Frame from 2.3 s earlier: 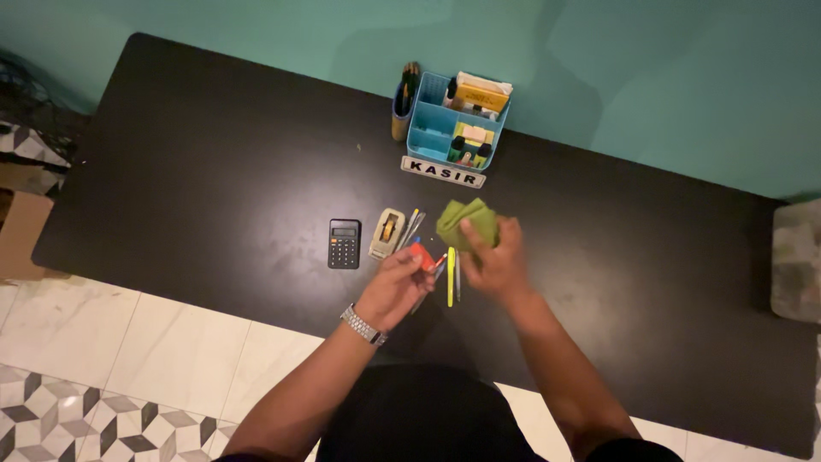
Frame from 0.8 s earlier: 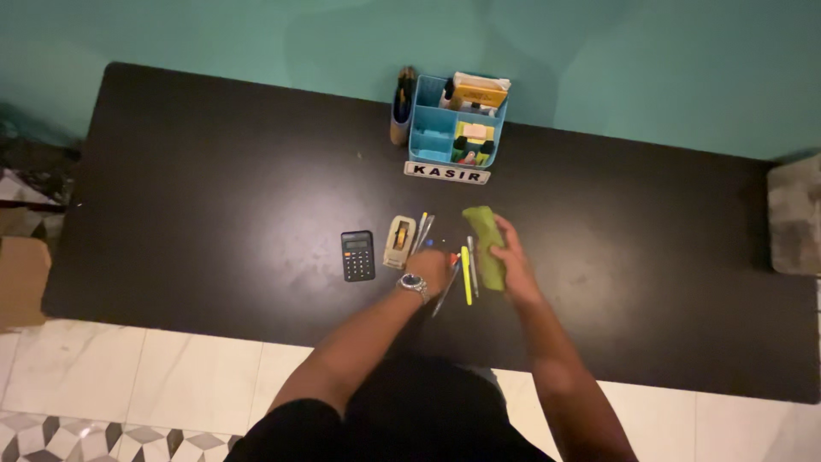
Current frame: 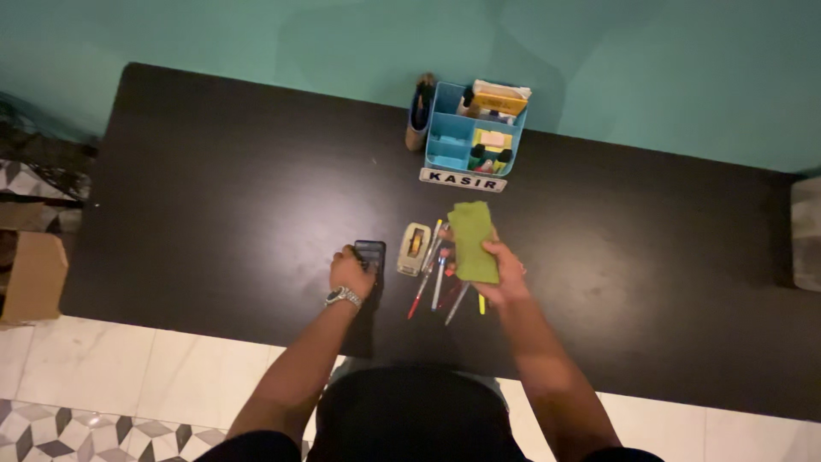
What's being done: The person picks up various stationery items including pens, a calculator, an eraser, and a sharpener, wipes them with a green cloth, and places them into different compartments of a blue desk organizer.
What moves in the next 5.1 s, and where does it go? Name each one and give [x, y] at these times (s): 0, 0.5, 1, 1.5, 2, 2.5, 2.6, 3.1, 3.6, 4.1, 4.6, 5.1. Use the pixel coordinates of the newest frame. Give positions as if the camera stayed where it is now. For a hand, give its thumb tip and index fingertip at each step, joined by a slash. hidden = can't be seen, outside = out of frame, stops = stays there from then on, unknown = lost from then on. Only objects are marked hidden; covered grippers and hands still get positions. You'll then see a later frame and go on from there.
green cloth: [473, 241] [414, 249] [423, 234] [444, 254] [426, 252] [446, 249] [449, 228] [445, 231] [446, 236] [461, 224] [442, 242] [440, 234]
black calculator: [369, 261] [383, 262] [405, 258] [408, 251] [408, 255] [403, 244] [417, 250] [412, 249] [414, 244] [433, 255] [416, 250] [419, 247]
left hand: [375, 264]/[353, 251] [376, 252]/[381, 242] [377, 229]/[413, 225] [391, 237]/[407, 224] [383, 236]/[408, 230] [382, 228]/[402, 225] [395, 230]/[409, 226] [398, 219]/[416, 225] [398, 226]/[412, 226] [425, 264]/[430, 253] [414, 233]/[424, 219] [399, 216]/[434, 215]
right hand: [488, 244]/[460, 220] [415, 272]/[420, 229] [426, 268]/[419, 229] [447, 289]/[429, 255] [435, 298]/[415, 261] [447, 295]/[428, 255] [447, 264]/[453, 216] [438, 269]/[446, 219] [435, 275]/[437, 231] [456, 249]/[452, 213] [438, 273]/[436, 239] [438, 266]/[438, 226]

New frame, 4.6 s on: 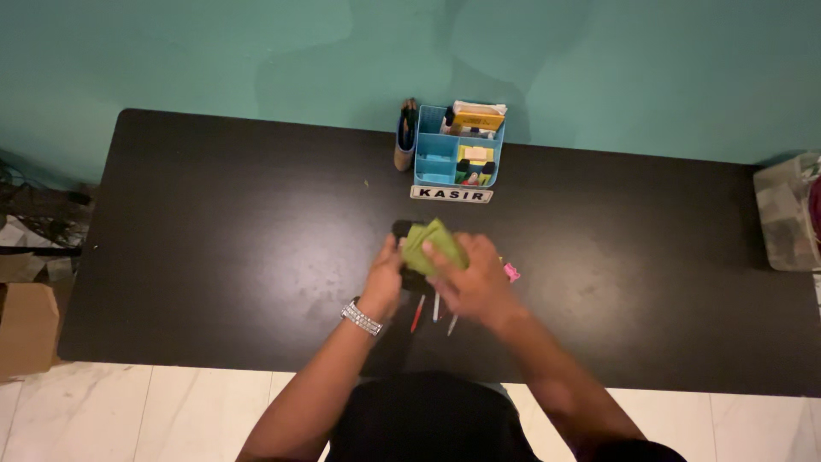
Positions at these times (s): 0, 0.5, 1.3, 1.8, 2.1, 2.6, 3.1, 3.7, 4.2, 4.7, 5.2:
green cloth: [432, 246] [430, 239] [444, 236] [429, 256] [415, 260] [446, 215] [420, 238] [436, 227] [428, 277] [439, 247] [450, 229]
black calculator: [408, 255] [411, 252] [406, 244] [396, 238] [421, 234] [422, 268] [406, 273] [419, 274] [433, 238] [449, 234] [462, 215]
left hand: [405, 241]/[414, 228] [390, 226]/[424, 224] [375, 226]/[400, 198] [367, 223]/[390, 197] [399, 234]/[420, 213] [419, 249]/[416, 231] [380, 240]/[410, 227] [395, 238]/[423, 222] [421, 243]/[420, 222] [440, 258]/[430, 235] [450, 251]/[448, 220]
right hand: [432, 277]/[427, 243] [430, 270]/[427, 231] [432, 269]/[436, 230] [420, 294]/[417, 255] [419, 283]/[421, 240] [436, 243]/[445, 200] [417, 277]/[411, 237] [432, 255]/[438, 217] [443, 258]/[439, 239] [454, 252]/[452, 229] [458, 237]/[463, 205]

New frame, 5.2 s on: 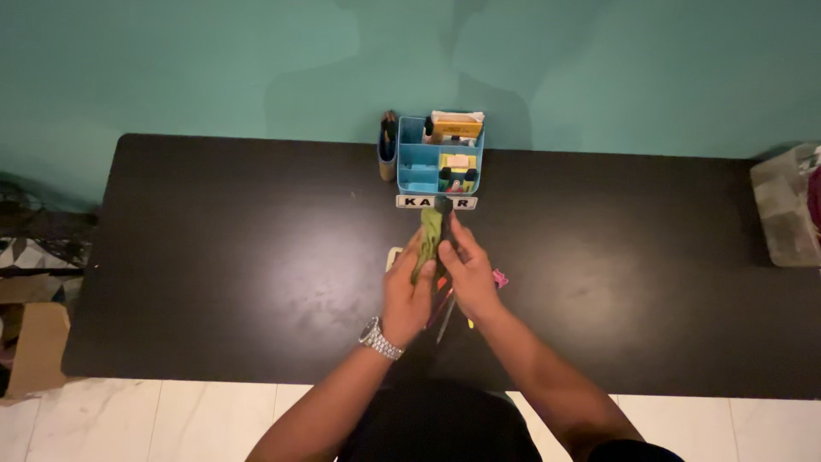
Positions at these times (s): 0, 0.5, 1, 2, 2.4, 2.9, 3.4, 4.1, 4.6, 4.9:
green cloth: [428, 240] [403, 237] [427, 258] [386, 245] [392, 243] [375, 235] [386, 279] [337, 283] stops
black calculator: [444, 225] [436, 241] [440, 241] [417, 241] [424, 229] [403, 234] [435, 203] [422, 176] [420, 183] [416, 182]
left hand: [430, 261]/[427, 230] [394, 244]/[397, 232] [431, 260]/[439, 255] [388, 259]/[395, 260] [383, 268]/[382, 246] [374, 252]/[389, 245] [371, 271]/[381, 270] [335, 275]/[332, 272] stops
right hand: [441, 246]/[446, 214] [448, 254]/[440, 234] [463, 238]/[461, 217] [406, 261]/[425, 218] [409, 248]/[432, 212] [385, 250]/[411, 208] [418, 213]/[448, 160] [424, 171]/[422, 154] [427, 181]/[427, 169] [424, 177]/[424, 169]

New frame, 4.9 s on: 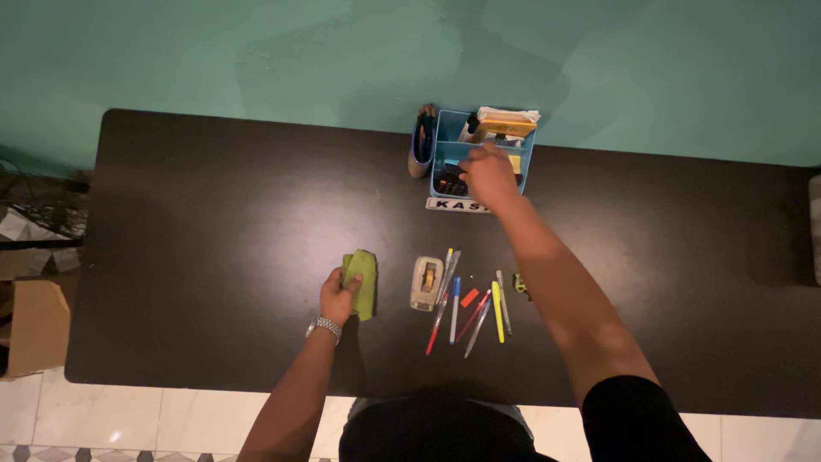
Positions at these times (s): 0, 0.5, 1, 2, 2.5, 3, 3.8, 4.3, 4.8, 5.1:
green cloth: [361, 284] [362, 283] [361, 283] [362, 284] [363, 284] [363, 285] [370, 289] [368, 295] [478, 298] [507, 316]
black calculator: [450, 180] [449, 179] [449, 179] [460, 159] [457, 160] [457, 160] [465, 155] stops
pink sharpener: [530, 295] [530, 295] [530, 295] [530, 295] hidden hidden [530, 291] [524, 283] [504, 300] [535, 276]
left hand: [359, 275]/[354, 269] [361, 276]/[356, 272] [360, 276]/[354, 270] [361, 278]/[356, 273] [361, 277]/[356, 272] [360, 278]/[354, 271] [361, 281]/[353, 264] [366, 293]/[348, 286] [476, 308]/[461, 297] [509, 323]/[494, 312]
right hand: [462, 177]/[462, 168] [456, 173]/[456, 163] [457, 173]/[457, 164] [472, 155]/[467, 140] [474, 154]/[463, 144] [474, 155]/[461, 147] [523, 308]/[532, 277] [517, 287]/[521, 273] [501, 307]/[494, 288] [528, 279]/[532, 267]

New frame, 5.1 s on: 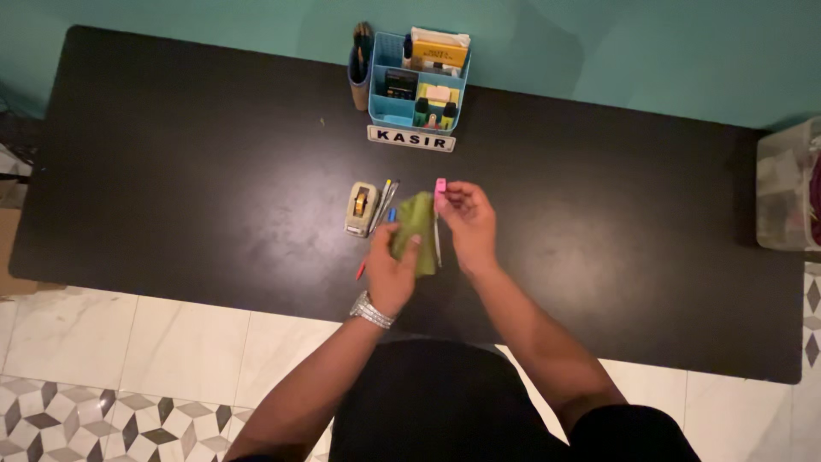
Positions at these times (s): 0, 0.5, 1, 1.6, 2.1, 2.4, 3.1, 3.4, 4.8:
green cloth: [416, 231] [402, 214] [383, 201] [371, 188] [367, 186] [365, 198] [372, 196] [365, 184] [363, 164]
pink sharpener: [441, 189] [441, 177] [397, 186] [379, 168] [354, 187] [356, 199] [381, 143] [347, 180] [329, 181]
left hand: [417, 238]/[403, 227] [402, 224]/[389, 216] [379, 202]/[367, 196] [370, 195]/[360, 188] [363, 195]/[355, 187] [360, 202]/[353, 190] [363, 193]/[356, 181] [350, 184]/[350, 162] [336, 169]/[338, 164]
right hand: [441, 199]/[447, 188] [446, 185]/[453, 167] [399, 205]/[403, 172] [397, 183]/[393, 163] [370, 193]/[371, 183] [369, 200]/[365, 189] [389, 166]/[395, 140] [362, 204]/[360, 174] [390, 198]/[363, 164]

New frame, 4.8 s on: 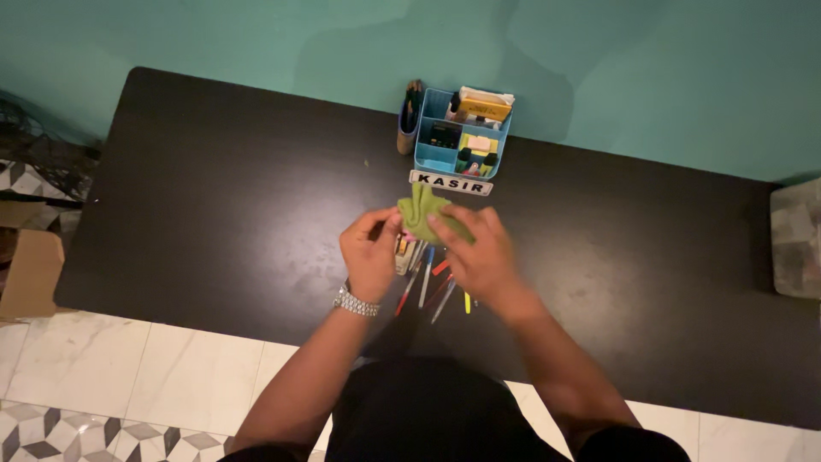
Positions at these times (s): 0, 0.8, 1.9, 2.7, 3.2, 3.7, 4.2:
green cloth: [432, 216] [444, 213] [459, 219] [479, 205] stops
pink sharpener: [405, 232] [409, 220] [416, 201] [444, 169] [449, 168] hidden hidden
left hand: [400, 216]/[401, 212] [397, 212]/[394, 221] [405, 195]/[407, 187] [438, 167]/[440, 159] [444, 168]/[437, 155] [441, 168]/[426, 149] [435, 165]/[429, 150]
right hand: [455, 247]/[435, 216] [465, 237]/[452, 209] [469, 226]/[470, 208] [464, 233]/[468, 231] [472, 240]/[475, 234] [479, 242]/[482, 238] [483, 243]/[486, 240]

